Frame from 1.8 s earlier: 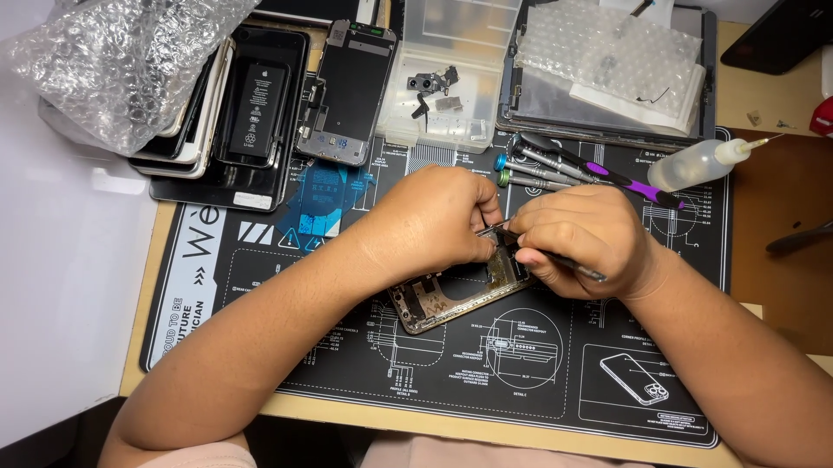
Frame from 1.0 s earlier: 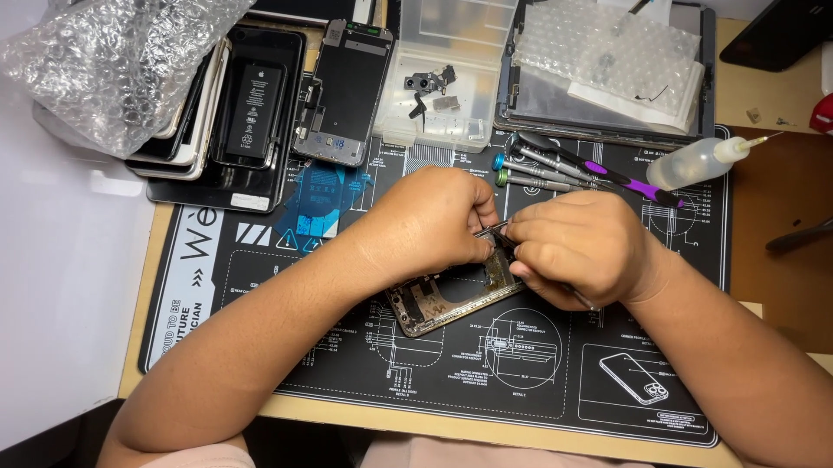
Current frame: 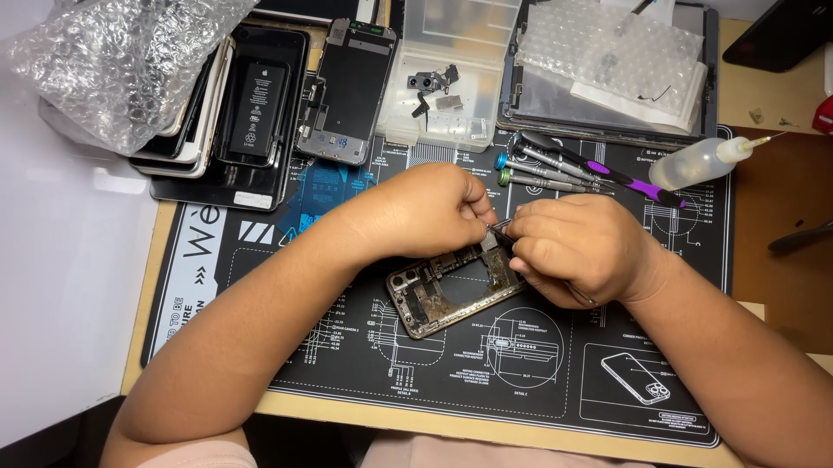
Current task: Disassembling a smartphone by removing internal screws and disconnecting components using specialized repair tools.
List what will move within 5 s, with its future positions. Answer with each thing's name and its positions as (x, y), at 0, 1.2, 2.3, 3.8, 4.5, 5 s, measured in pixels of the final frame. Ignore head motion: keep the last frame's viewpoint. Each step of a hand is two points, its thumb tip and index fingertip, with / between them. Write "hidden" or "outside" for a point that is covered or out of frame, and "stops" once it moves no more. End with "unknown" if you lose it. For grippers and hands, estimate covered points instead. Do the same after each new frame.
black tweezers: (547, 270) hidden (521, 280) (515, 279) (515, 278) (516, 271)
small silver SIM card reader: (488, 242) (481, 249) hidden (472, 249) stops
left hand: (480, 232)/(478, 234) (476, 238)/(460, 239) (475, 229)/(456, 239) (459, 180)/(445, 199) (423, 187)/(425, 173) (463, 225)/(445, 237)
right hand: (513, 259)/(518, 257) (510, 260)/(508, 257) (492, 263)/(507, 265) (487, 260)/(495, 257) (483, 257)/(499, 255) (482, 253)/(503, 252)

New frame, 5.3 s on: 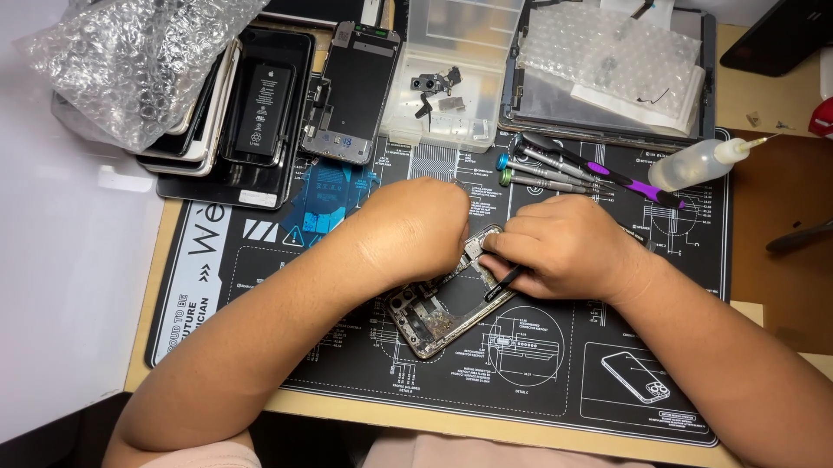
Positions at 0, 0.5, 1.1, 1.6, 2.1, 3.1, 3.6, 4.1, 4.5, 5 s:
opened smartphone chassis: (456, 294) (459, 295) (464, 311) stops
black tweezers: (517, 272) (523, 274) (516, 278) (498, 285) (494, 284) (509, 270) stops
left hand: (446, 231)/(440, 240) (436, 248)/(434, 249) (464, 269)/(462, 269) (461, 271)/(454, 266) (460, 275)/(451, 261) (462, 269)/(457, 269) (462, 272)/(460, 271) (460, 269)/(461, 268) (458, 280)/(462, 285) (453, 285)/(468, 289)
right hand: (485, 254)/(503, 253) (489, 251)/(494, 251) (503, 291)/(506, 285) (501, 288)/(495, 281) (505, 287)/(493, 278) (507, 299)/(508, 272) stops

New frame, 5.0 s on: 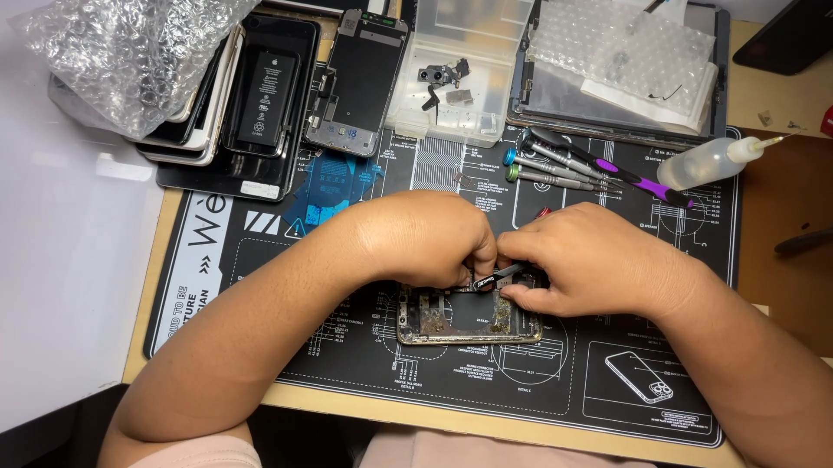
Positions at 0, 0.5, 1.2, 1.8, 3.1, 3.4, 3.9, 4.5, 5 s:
black tweezers: (515, 269) (517, 270) (512, 286) (517, 284) (547, 202) (540, 200) (521, 200) (516, 209) (525, 202)
small silver SIM card reader: (502, 282) (502, 282) hidden hidden hidden hidden hidden (494, 176) (495, 176)
left hand: (459, 281)/(474, 286) (468, 291)/(478, 281) (480, 288)/(473, 268) (478, 283)/(475, 262) (473, 215)/(471, 226) (460, 175)/(452, 189) (464, 175)/(467, 161) (470, 170)/(468, 176) (463, 168)/(468, 176)
right hand: (515, 292)/(519, 270) (516, 288)/(522, 271) (519, 297)/(522, 279) (522, 288)/(524, 274) (535, 218)/(524, 208) (520, 189)/(525, 185) (509, 173)/(515, 175) (504, 185)/(508, 186) (508, 187)/(507, 178)

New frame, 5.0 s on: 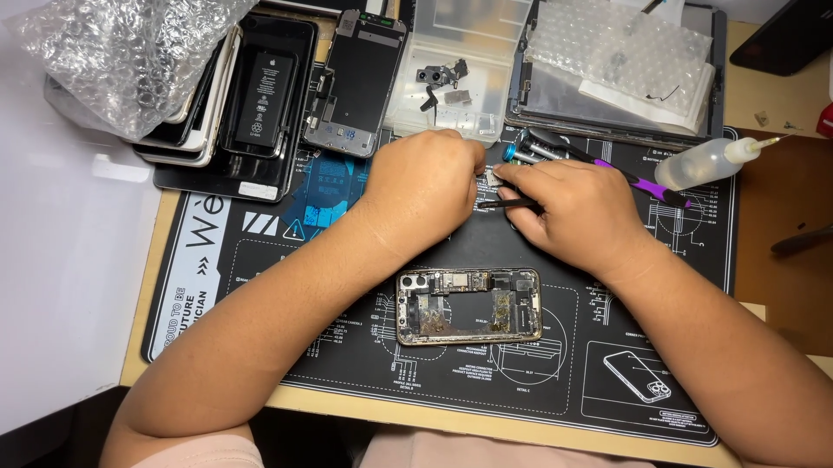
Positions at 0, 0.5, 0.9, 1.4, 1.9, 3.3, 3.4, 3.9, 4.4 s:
opened smartphone chassis: (469, 306) (469, 306) (469, 306) (469, 306) (468, 307) (469, 308) (469, 307) (466, 313) (439, 296)
black tweezers: (522, 203) (524, 191) (523, 186) (532, 187) (530, 253) (503, 297) (503, 299) (506, 298) (495, 287)
left hand: (460, 168)/(465, 177) (462, 170)/(462, 179) (461, 167)/(462, 181) (452, 184)/(456, 178) (469, 274)/(454, 262) (466, 286)/(454, 255) (464, 285)/(454, 255) (478, 304)/(465, 266) (446, 282)/(450, 258)
right hand: (505, 188)/(504, 178) (511, 176)/(505, 171) (511, 178)/(508, 173) (511, 178)/(509, 167) (510, 260)/(496, 253) (522, 287)/(524, 285) (517, 282)/(526, 286) (522, 275)/(528, 277) (503, 285)/(488, 281)

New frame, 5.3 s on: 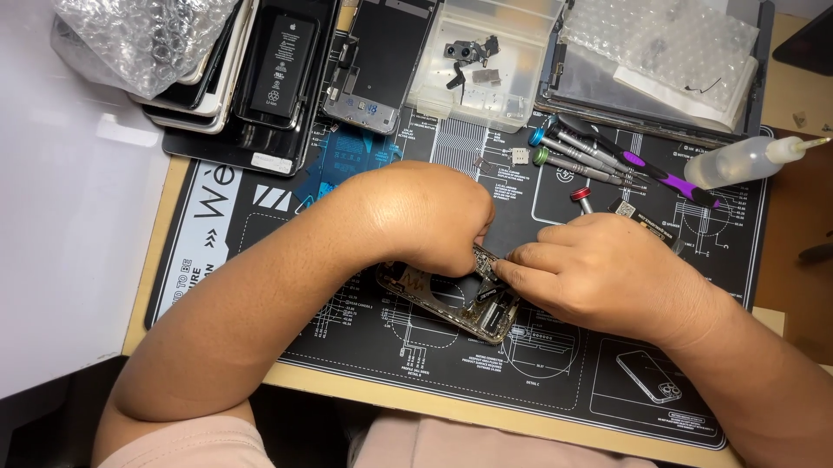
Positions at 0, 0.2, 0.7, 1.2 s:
left hand: (449, 248)/(439, 253) (450, 249)/(438, 251) (453, 246)/(461, 252) (448, 244)/(442, 255)
right hand: (516, 272)/(506, 265) (515, 275)/(500, 263) (516, 269)/(523, 272) (516, 270)/(530, 273)

